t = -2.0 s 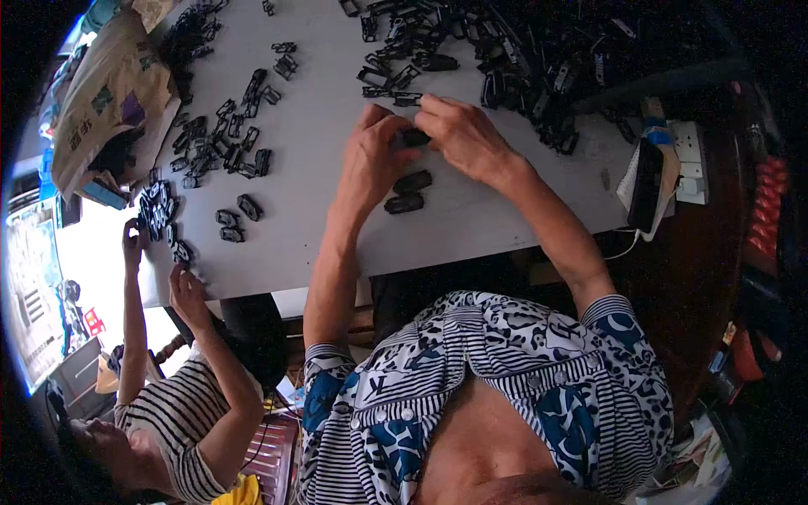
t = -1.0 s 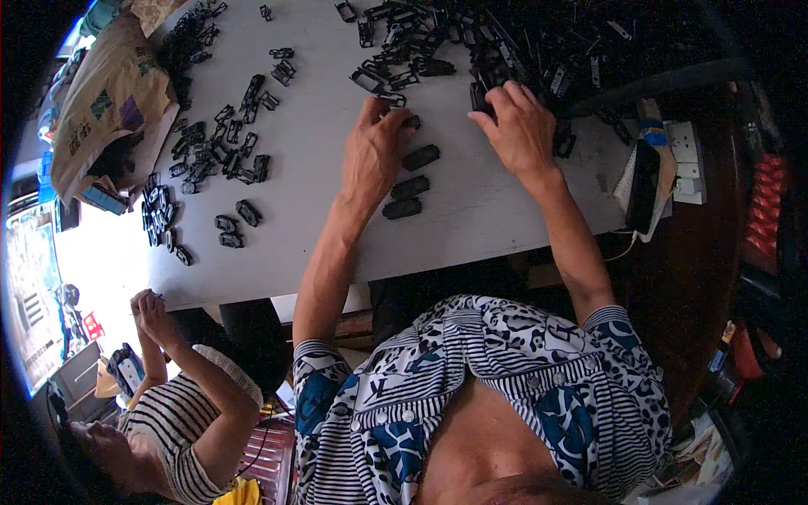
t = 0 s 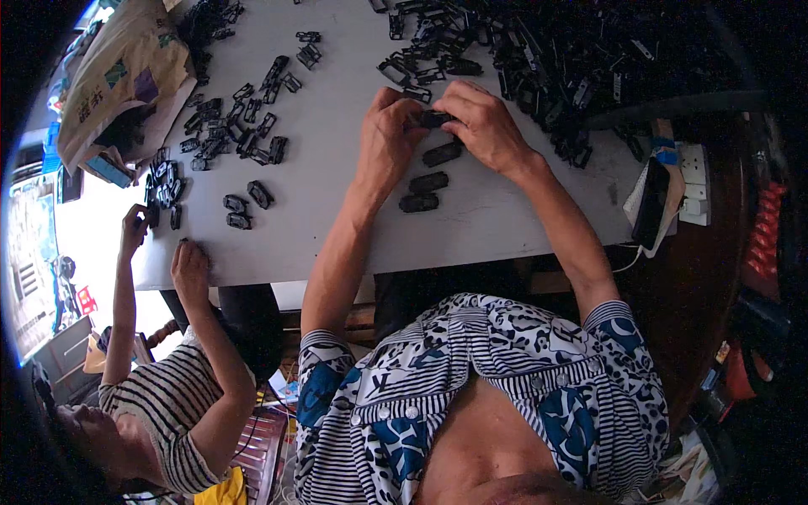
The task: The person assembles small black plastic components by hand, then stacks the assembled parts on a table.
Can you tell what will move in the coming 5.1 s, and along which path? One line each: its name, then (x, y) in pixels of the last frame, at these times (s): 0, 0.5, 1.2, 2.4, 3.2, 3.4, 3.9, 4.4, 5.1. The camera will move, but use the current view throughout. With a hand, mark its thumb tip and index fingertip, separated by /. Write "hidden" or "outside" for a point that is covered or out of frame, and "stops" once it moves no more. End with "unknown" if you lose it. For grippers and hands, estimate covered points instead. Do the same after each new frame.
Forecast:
black plastic buckle: (433, 119) (420, 130) (422, 145) stops
black plastic buckle: hidden hidden (479, 125) (484, 121) (438, 109) (434, 113) (439, 133) stops
black plastic buckle: hidden hidden hidden hidden hidden hidden hidden (491, 96) (465, 91)
left hand: (421, 132)/(420, 108) (410, 136)/(415, 111) (419, 111)/(423, 99) (416, 119)/(415, 96) (426, 121)/(426, 100) (418, 122)/(424, 101) (430, 85)/(432, 74) (424, 99)/(429, 78) (420, 107)/(418, 90)
right hand: (445, 127)/(439, 109) (439, 133)/(441, 127) (484, 127)/(479, 118) (493, 123)/(480, 108) (456, 113)/(450, 101) (453, 119)/(450, 106) (499, 78)/(510, 78) (501, 96)/(503, 86) (474, 104)/(465, 81)

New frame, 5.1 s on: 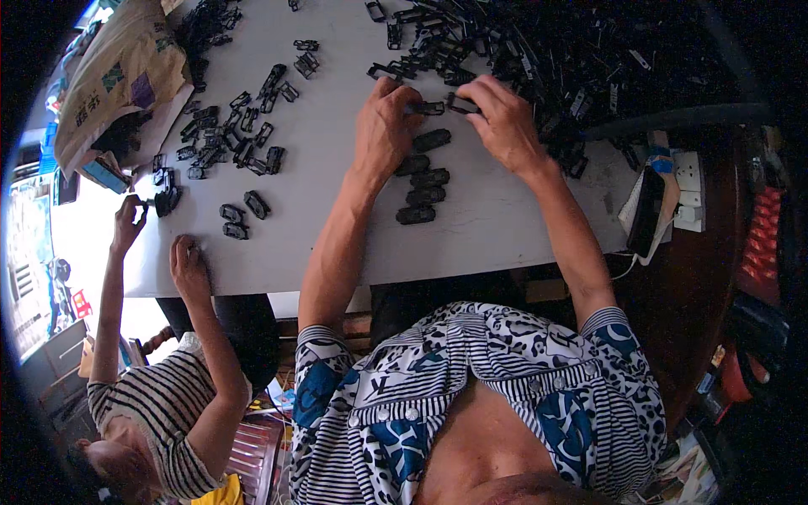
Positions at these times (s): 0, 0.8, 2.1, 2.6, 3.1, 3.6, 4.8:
black plastic buckle: (463, 104) (426, 113) (444, 133) stops
black plastic buckle: hidden hidden (461, 103) (440, 105) (418, 107) (422, 101) (422, 101)
black plastic buckle frame: hidden hidden hidden hidden (432, 48) (391, 72) (421, 76)
black plastic buckle frame: hidden hidden (501, 120) (494, 128) (486, 139) stops
left hand: (418, 118)/(416, 101) (416, 123)/(420, 101) (463, 104)/(465, 90) (410, 113)/(422, 108) (419, 115)/(421, 87) (398, 86)/(386, 61) (409, 73)/(408, 68)
right hand: (471, 115)/(463, 92) (448, 118)/(435, 107) (502, 113)/(498, 100) (404, 67)/(402, 59) (431, 50)/(430, 40) (401, 77)/(399, 68) (429, 76)/(418, 63)

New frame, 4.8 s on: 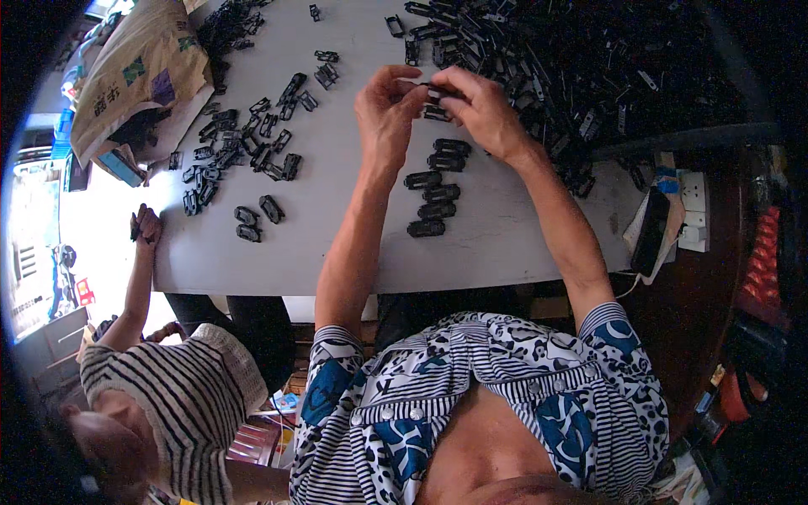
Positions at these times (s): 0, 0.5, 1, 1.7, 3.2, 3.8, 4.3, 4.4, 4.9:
black plastic buckle: (425, 229) (425, 229) (425, 229) (425, 229) hidden (400, 201) (372, 188) (372, 188) (332, 198)
black plastic buckle: (437, 211) (437, 211) (437, 211) (437, 211) (433, 193) (400, 185) (372, 174) (371, 173) (348, 195)
black plastic buckle: (423, 181) (423, 181) (423, 181) (423, 181) (423, 181) (423, 181) (378, 159) (378, 159) (353, 178)
black plastic buckle: (447, 163) (447, 163) (447, 163) (447, 163) (423, 161) (402, 147) hidden hidden hidden
black plastic buckle frame: (433, 92) (432, 93) (449, 103) (454, 92) (444, 140) (419, 126) (389, 116) (390, 119) (398, 137)
left hand: (422, 89)/(422, 85) (416, 95)/(419, 89) (431, 102)/(433, 95) (431, 117)/(425, 100) (424, 219)/(422, 179) (383, 220)/(393, 188) (354, 209)/(365, 175) (354, 208)/(364, 173) (390, 220)/(361, 184)
right hand: (441, 93)/(431, 80) (452, 113)/(440, 76) (453, 111)/(445, 91) (459, 108)/(456, 83) (446, 168)/(422, 140) (411, 152)/(392, 129) (387, 142)/(365, 127) (389, 145)/(367, 131) (395, 195)/(360, 173)

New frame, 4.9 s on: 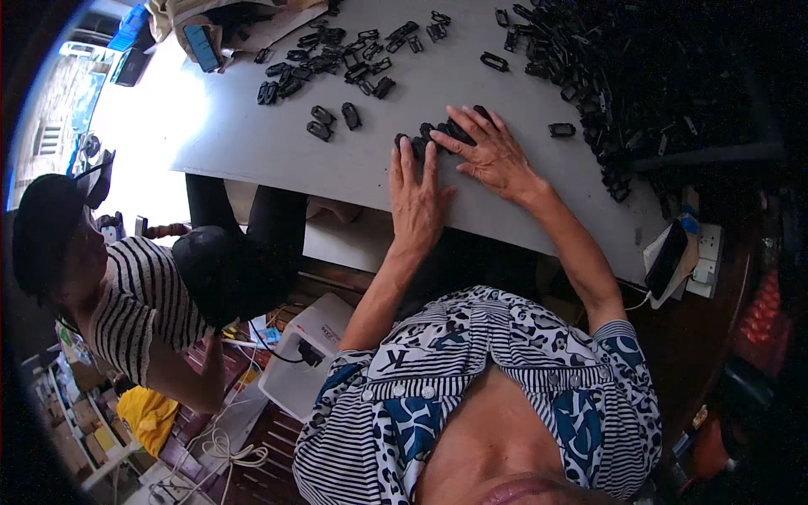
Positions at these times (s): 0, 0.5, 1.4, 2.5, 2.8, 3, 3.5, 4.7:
black plastic buckle frame: (480, 115) (425, 114) hidden hidden hidden hidden hidden hidden
black plastic buckle frame: (495, 62) (495, 62) (495, 62) (514, 128) (504, 132) (506, 137) (501, 129) (510, 162)
black plastic clip insert: hidden hidden hidden (532, 90) (543, 108) (536, 117) (519, 106) (519, 106)
left hand: (443, 188)/(433, 142) (375, 170)/(366, 133) (428, 112)/(437, 93) (508, 136)/(513, 117) (497, 125)/(501, 107) (512, 115)/(518, 96) (483, 130)/(498, 110) (490, 174)/(500, 150)
right hand: (456, 167)/(435, 132) (393, 162)/(375, 125) (545, 156)/(547, 132) (536, 98)/(540, 86) (543, 114)/(539, 110) (545, 114)/(541, 107) (553, 129)/(554, 116) (517, 179)/(524, 156)

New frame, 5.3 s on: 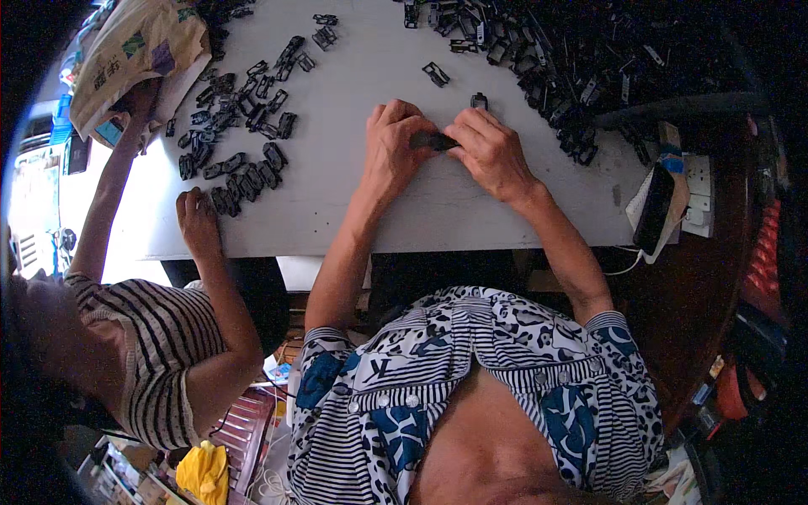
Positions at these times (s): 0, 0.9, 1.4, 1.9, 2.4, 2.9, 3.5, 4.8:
black plastic buckle frame: (478, 102) (479, 104) (480, 107) (446, 104) (438, 109) (447, 126) (447, 126) (440, 133)
black plastic clip insert: (436, 74) (438, 78) (444, 90) (430, 109) hidden hidden hidden hidden
black plastic clip insert: hidden hidden hidden hidden hidden (465, 47) (459, 68) (422, 60)
black plastic buckle frame: hidden hidden hidden hidden hidden hidden (493, 61) (496, 85)
left hand: (430, 152)/(431, 127) (425, 83)/(439, 64) (438, 103)/(446, 83) (423, 121)/(422, 98) (427, 124)/(426, 98) (419, 122)/(424, 96) (451, 72)/(452, 65) (422, 69)/(421, 54)
right hand: (454, 153)/(450, 134) (471, 116)/(482, 101) (479, 120)/(489, 106) (450, 118)/(453, 95) (448, 118)/(455, 106) (463, 114)/(470, 106) (497, 64)/(490, 57) (459, 132)/(447, 113)

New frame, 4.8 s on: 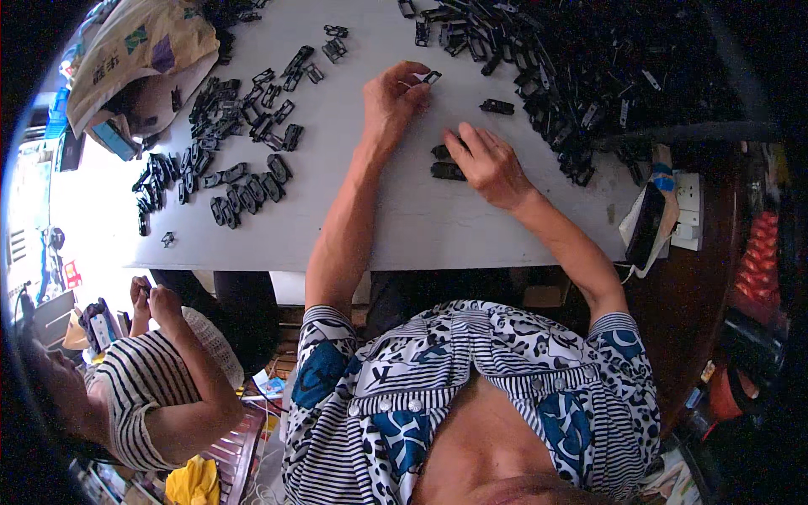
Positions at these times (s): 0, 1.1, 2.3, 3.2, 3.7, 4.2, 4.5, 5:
black plastic buckle frame: (443, 151) (471, 120) (458, 154) stops
black plastic clip insert: (428, 78) (429, 84) (432, 93) (440, 100) (434, 97) (438, 99) (435, 104) (423, 106)
black plastic buckle frame: (497, 107) (497, 107) (482, 96) (457, 88) (454, 95) (462, 84) (456, 99) (446, 104)
left hand: (427, 87)/(427, 73) (463, 118)/(466, 104) (424, 101)/(427, 86) (431, 111)/(434, 86) (430, 94)/(433, 89) (433, 113)/(432, 92) (431, 115)/(433, 90) (428, 117)/(427, 98)
right hand: (461, 152)/(451, 132) (485, 127)/(489, 127) (485, 103)/(484, 86) (460, 98)/(456, 78) (453, 106)/(455, 86) (457, 98)/(463, 81) (457, 111)/(458, 90) (453, 113)/(450, 93)

